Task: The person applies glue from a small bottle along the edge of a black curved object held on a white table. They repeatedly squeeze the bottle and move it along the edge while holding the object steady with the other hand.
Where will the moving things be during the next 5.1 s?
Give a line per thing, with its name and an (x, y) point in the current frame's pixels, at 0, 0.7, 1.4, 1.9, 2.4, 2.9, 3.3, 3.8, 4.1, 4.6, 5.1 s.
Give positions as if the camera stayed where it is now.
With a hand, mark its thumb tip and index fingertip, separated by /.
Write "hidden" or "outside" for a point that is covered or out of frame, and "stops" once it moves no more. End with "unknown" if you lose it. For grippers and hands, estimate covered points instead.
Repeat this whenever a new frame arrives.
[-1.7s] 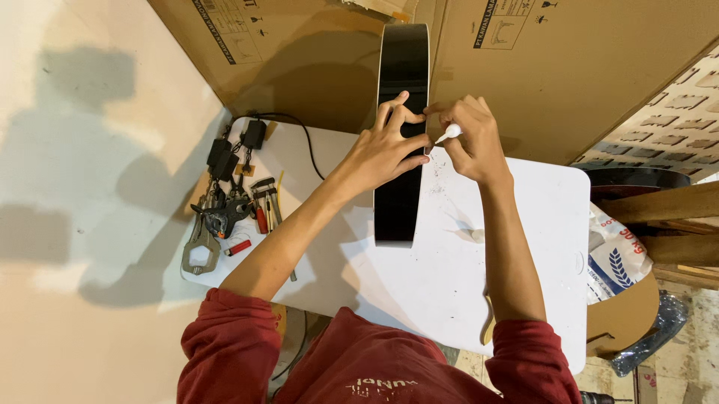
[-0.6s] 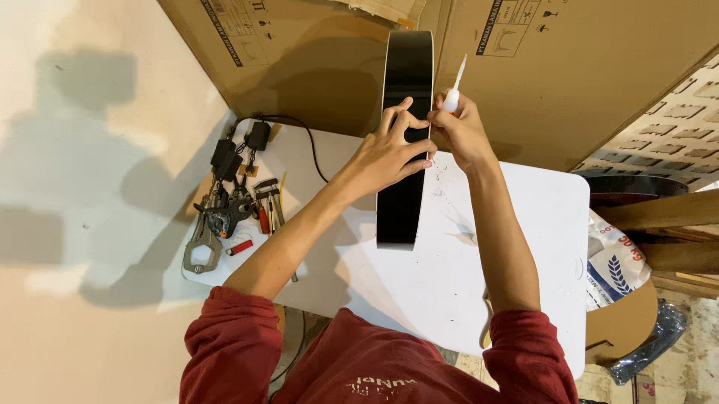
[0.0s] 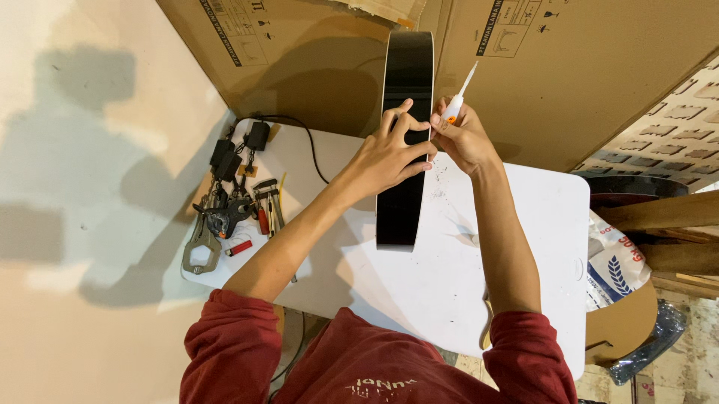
small white glue bottle: (453, 108) (453, 101) (494, 109) (491, 114) (489, 114) (490, 115) (487, 117) (500, 107) (507, 106) (501, 110) (488, 116)
right hand: (429, 116)/(440, 111) (429, 113)/(440, 107) (497, 115)/(487, 102) (493, 124)/(484, 107) (494, 123)/(484, 107) (493, 127)/(484, 110) (491, 125)/(481, 110) (500, 116)/(492, 103) (507, 115)/(499, 102) (500, 118)/(493, 106) (485, 124)/(483, 109)

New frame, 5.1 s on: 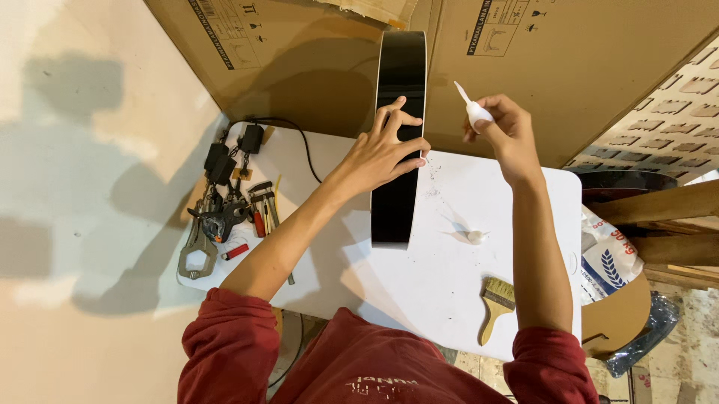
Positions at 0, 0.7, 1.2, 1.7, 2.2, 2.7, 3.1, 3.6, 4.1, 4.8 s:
black guitar body with white trim: (399, 139) (398, 141) (398, 142) (398, 143) (400, 149) (399, 161) (406, 171) (406, 160) (405, 155) (409, 150)
small white glue bottle: (479, 114) (450, 123) (441, 130) (440, 129) (444, 181) (442, 200) (459, 173) (452, 150) (453, 134) (458, 130)
left hand: (428, 165)/(419, 157) (425, 162)/(420, 153) (420, 151)/(421, 116) (422, 157)/(429, 120) (393, 171)/(384, 131) (382, 203)/(373, 163) (402, 172)/(382, 132) (407, 150)/(421, 122) (419, 147)/(422, 115) (428, 151)/(426, 111)
right hand: (476, 123)/(473, 108) (447, 128)/(445, 112) (440, 133)/(440, 123) (436, 133)/(436, 125) (428, 182)/(430, 177) (435, 203)/(435, 192) (456, 171)/(453, 165) (421, 162)/(436, 148) (423, 149)/(437, 133) (432, 149)/(444, 131)

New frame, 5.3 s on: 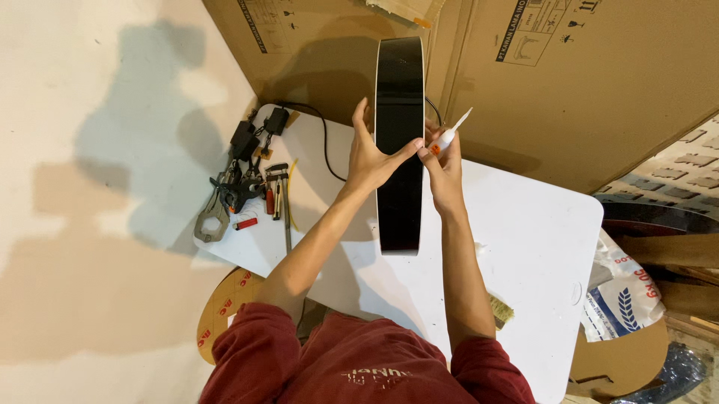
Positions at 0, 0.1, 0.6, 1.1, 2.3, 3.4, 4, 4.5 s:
small white glue bottle: (444, 140) (446, 139) (452, 138) (453, 154) (450, 149) (457, 151) (441, 147) (441, 142)
left hand: (418, 139)/(376, 88) (420, 140)/(364, 101) (423, 140)/(374, 103) (413, 140)/(409, 120) (415, 168)/(421, 111) (398, 178)/(424, 153) (417, 131)/(416, 92) (416, 136)/(426, 117)
right hand: (421, 146)/(434, 139) (421, 147)/(434, 139) (419, 148)/(439, 133) (431, 159)/(444, 148) (423, 171)/(440, 149) (424, 167)/(442, 148) (419, 162)/(432, 145) (418, 145)/(433, 137)

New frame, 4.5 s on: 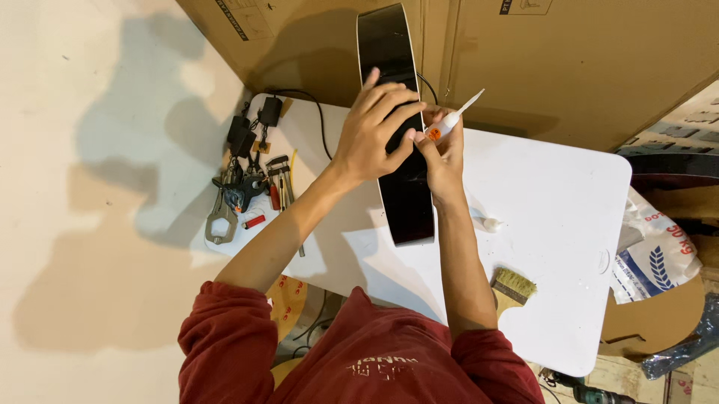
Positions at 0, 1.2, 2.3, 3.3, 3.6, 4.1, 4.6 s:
black guitar body with white trim: (397, 125) (396, 141) (395, 130) (398, 135) (398, 139) (395, 138) (406, 140)
small white glue bottle: (443, 126) (442, 122) (443, 108) (449, 110) (453, 118) (452, 95) (462, 97)
left hand: (413, 124)/(423, 100) (400, 167)/(422, 129) (409, 90)/(386, 81) (414, 112)/(404, 78) (413, 122)/(414, 85) (410, 128)/(416, 97) (421, 148)/(426, 102)
right hand: (417, 133)/(433, 121) (417, 133)/(431, 120) (423, 115)/(436, 106) (430, 144)/(437, 116) (430, 143)/(441, 121) (427, 124)/(443, 100) (436, 129)/(449, 101)

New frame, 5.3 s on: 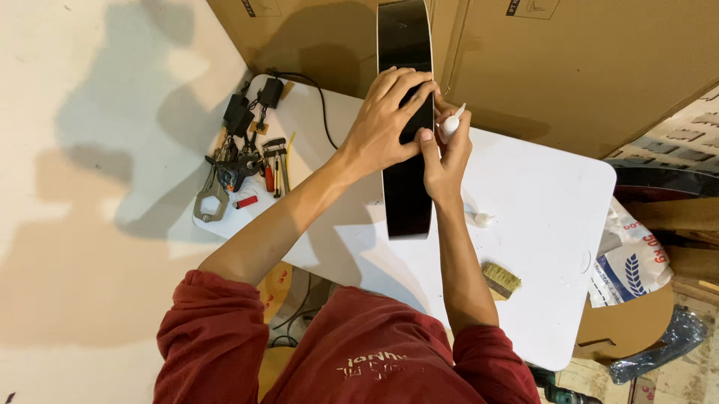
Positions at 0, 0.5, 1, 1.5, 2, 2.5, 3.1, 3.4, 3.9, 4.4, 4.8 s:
small white glue bottle: (449, 126) (451, 133) (462, 101) (452, 88) (453, 84) (460, 73) (466, 99) (454, 123) (454, 123) (463, 124) (462, 107)
left hand: (423, 126)/(429, 84) (427, 134)/(434, 97) (420, 133)/(431, 91) (419, 130)/(432, 87) (421, 131)/(432, 89) (420, 138)/(431, 98) (421, 138)/(432, 96) (418, 139)/(430, 95) (419, 136)/(436, 90) (420, 138)/(437, 97) (419, 136)/(438, 96)
right hand: (424, 129)/(435, 125) (428, 133)/(440, 129) (437, 114)/(450, 98) (436, 101)/(443, 86) (437, 99)/(445, 81) (435, 102)/(448, 73) (427, 110)/(448, 99) (427, 118)/(438, 122) (426, 119)/(437, 126) (439, 130)/(448, 123) (438, 112)/(449, 106)

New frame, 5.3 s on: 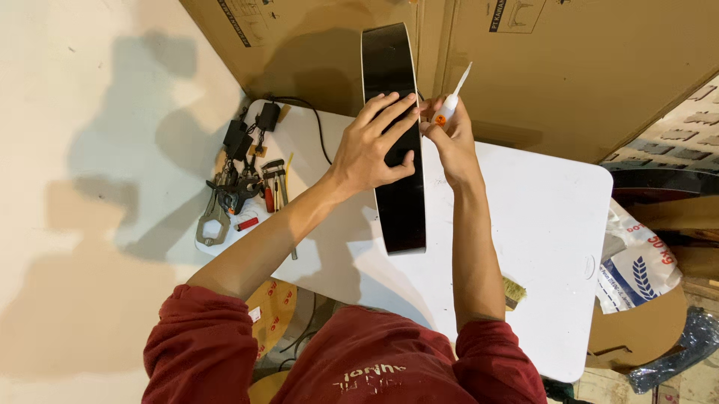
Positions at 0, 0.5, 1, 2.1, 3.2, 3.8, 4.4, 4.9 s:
small white glue bottle: (446, 110) (460, 117) (457, 131) (459, 96) (466, 118) (467, 112) (486, 104) (455, 79)
left hand: (411, 152)/(420, 111) (418, 144)/(424, 109) (416, 146)/(429, 107) (407, 146)/(422, 115) (415, 148)/(422, 117) (413, 147)/(419, 127) (412, 143)/(423, 122) (411, 144)/(424, 122)
right hand: (419, 123)/(433, 107) (420, 119)/(440, 116) (425, 133)/(441, 134) (446, 106)/(451, 110) (451, 126)/(447, 124) (452, 122)/(447, 118) (481, 107)/(472, 100) (437, 90)/(444, 78)

